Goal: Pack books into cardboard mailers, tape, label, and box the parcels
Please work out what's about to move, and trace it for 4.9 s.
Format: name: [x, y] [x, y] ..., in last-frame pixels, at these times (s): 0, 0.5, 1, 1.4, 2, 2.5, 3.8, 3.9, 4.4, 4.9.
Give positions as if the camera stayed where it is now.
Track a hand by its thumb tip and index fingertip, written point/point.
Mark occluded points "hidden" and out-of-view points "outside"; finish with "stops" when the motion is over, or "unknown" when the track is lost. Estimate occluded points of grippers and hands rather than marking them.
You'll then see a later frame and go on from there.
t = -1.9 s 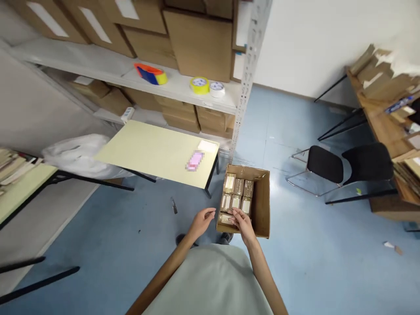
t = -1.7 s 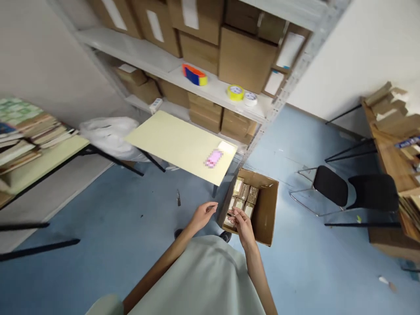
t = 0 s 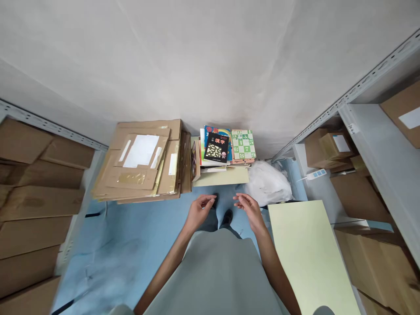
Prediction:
black crossword book: [217, 147] [217, 147] [217, 148] [217, 147] [220, 145] [260, 165] [355, 264] [356, 266] [370, 281] [385, 298]
left hand: [215, 199]/[216, 199] [206, 157]/[208, 159] [193, 148]/[196, 150] [196, 148]/[199, 150] [200, 150]/[203, 152] [244, 166]/[246, 168] [354, 276]/[351, 259] [354, 267]/[349, 249] [367, 274]/[356, 256] [383, 278]/[371, 274]
right hand: [239, 196]/[236, 195] [218, 164]/[218, 159] [215, 164]/[210, 159] [213, 163]/[212, 153] [221, 160]/[218, 153] [265, 180]/[267, 181] [356, 274]/[348, 266] [364, 282]/[353, 272] [387, 310]/[372, 290] outside/[398, 311]

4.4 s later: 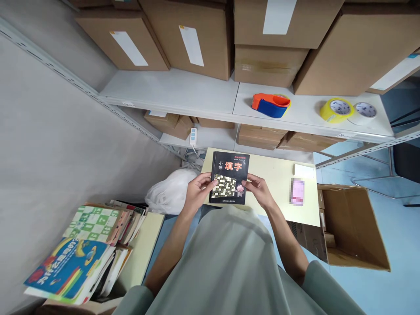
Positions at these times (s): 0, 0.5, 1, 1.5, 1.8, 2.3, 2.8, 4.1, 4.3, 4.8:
black crossword book: [229, 178] [227, 185] [223, 181] [218, 188] [215, 188] [216, 185] [226, 185] [219, 165] stops
left hand: [219, 181]/[215, 176] [212, 181]/[210, 187] [209, 187]/[206, 182] [205, 187]/[199, 197] [203, 185]/[200, 195] [208, 191]/[209, 190] [221, 197]/[221, 194] [196, 198]/[195, 191] [179, 203]/[177, 195] [167, 196]/[174, 189]
right hand: [241, 182]/[238, 177] [243, 180]/[238, 179] [240, 181]/[238, 176] [232, 186]/[236, 193] [229, 185]/[233, 193] [225, 189]/[227, 185] [225, 189]/[227, 184] [216, 169]/[220, 167] [207, 177]/[211, 176] [181, 190]/[184, 187]

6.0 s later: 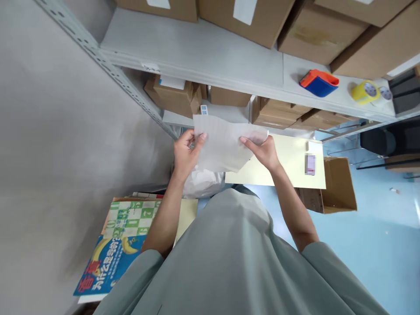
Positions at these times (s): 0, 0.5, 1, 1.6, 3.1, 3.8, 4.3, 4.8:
black crossword book: [242, 143] [242, 143] [242, 143] [242, 143] [242, 143] [241, 143] [241, 143] [264, 138]
white foam wrapping sheet: [225, 143] [285, 148] [286, 157] [290, 158] [279, 162] [276, 157] [278, 157] [301, 151]
left hand: [206, 136]/[204, 136] [247, 162]/[241, 156] unknown
right hand: [241, 138]/[242, 140] [304, 142]/[298, 143] [305, 161]/[301, 164] [295, 171]/[293, 175] [281, 171]/[284, 160] [244, 170]/[243, 158] [243, 169]/[241, 160] [276, 155]/[266, 154]

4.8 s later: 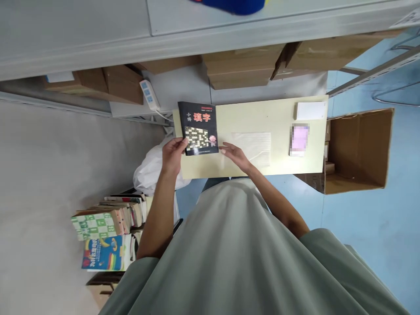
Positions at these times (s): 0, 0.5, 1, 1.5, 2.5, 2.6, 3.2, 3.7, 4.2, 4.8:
black crossword book: [199, 129] [251, 147] [248, 149] [246, 150] [242, 147] [241, 147] [243, 149] [240, 149] [236, 150] [217, 153]
white foam wrapping sheet: [244, 150] [244, 150] [244, 150] [243, 152] [234, 148] [233, 149] [231, 149] [226, 150] [216, 152] [207, 156]
left hand: [188, 138]/[185, 141] [243, 154]/[235, 155] [240, 157]/[235, 157] [238, 157]/[234, 157] [240, 158]/[232, 154] [243, 158]/[233, 153] [242, 160]/[241, 158] [253, 163]/[245, 156] [242, 166]/[243, 159] [220, 166]/[217, 167]
right hand: [222, 151]/[220, 144] [259, 157]/[259, 158] [256, 159]/[255, 159] [267, 157]/[269, 155] [244, 154]/[243, 156] [246, 153]/[244, 154] [250, 134]/[253, 139] [248, 133]/[250, 137] [248, 145]/[239, 141] [221, 142]/[220, 134]

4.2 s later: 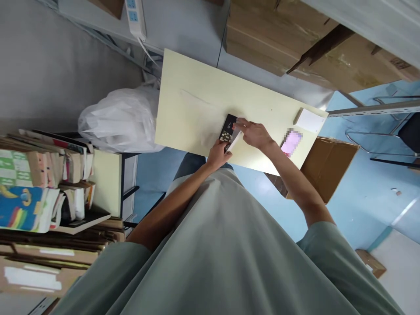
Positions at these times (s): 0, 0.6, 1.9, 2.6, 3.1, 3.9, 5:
black crossword book: [229, 133] [210, 129] [208, 125] [184, 100] stops
white foam wrapping sheet: [211, 125] [206, 127] [206, 124] [183, 99] stops
small cardboard mailer box with white labels: [33, 278] [33, 278] [33, 278] [33, 278] [33, 278] [33, 278] [41, 284]
left hand: [228, 153]/[230, 146] [204, 144]/[200, 145] [194, 102]/[192, 100] [170, 81]/[175, 81] [179, 116]/[182, 104] [130, 191]/[138, 184] [88, 279]/[64, 273]
right hand: [241, 133]/[234, 125] [214, 118]/[216, 109] [216, 134]/[223, 132] [192, 106]/[199, 101] [195, 116]/[199, 112] [163, 171]/[166, 167] [113, 270]/[123, 255]

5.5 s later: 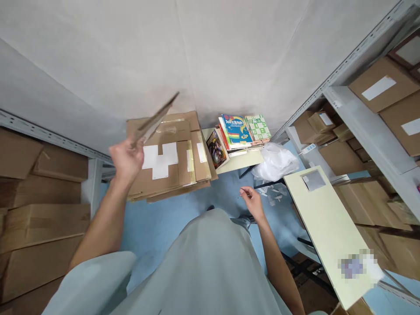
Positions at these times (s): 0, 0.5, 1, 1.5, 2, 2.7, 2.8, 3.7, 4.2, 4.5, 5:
small cardboard mailer box with white labels: [152, 123] [263, 147] [388, 202] [399, 226] [403, 221] [406, 218] [409, 218] [400, 217] [395, 216] [394, 212] [402, 201]
left hand: [144, 140]/[144, 139] [238, 141]/[231, 138] [328, 180]/[315, 176] [338, 203]/[339, 200] [347, 200]/[332, 197] [345, 201]/[336, 194] [344, 205]/[340, 194] [342, 201]/[336, 198] [341, 200]/[337, 199] [341, 199]/[336, 198] [347, 197]/[343, 198]
right hand: [241, 189]/[240, 190] [292, 184]/[290, 181] [351, 225]/[344, 226] [349, 240]/[351, 237] [367, 238]/[358, 230] [368, 232]/[364, 230] [371, 232]/[366, 230] [365, 232]/[355, 230] [361, 230]/[352, 228] [359, 230]/[350, 229] [369, 230]/[362, 231]

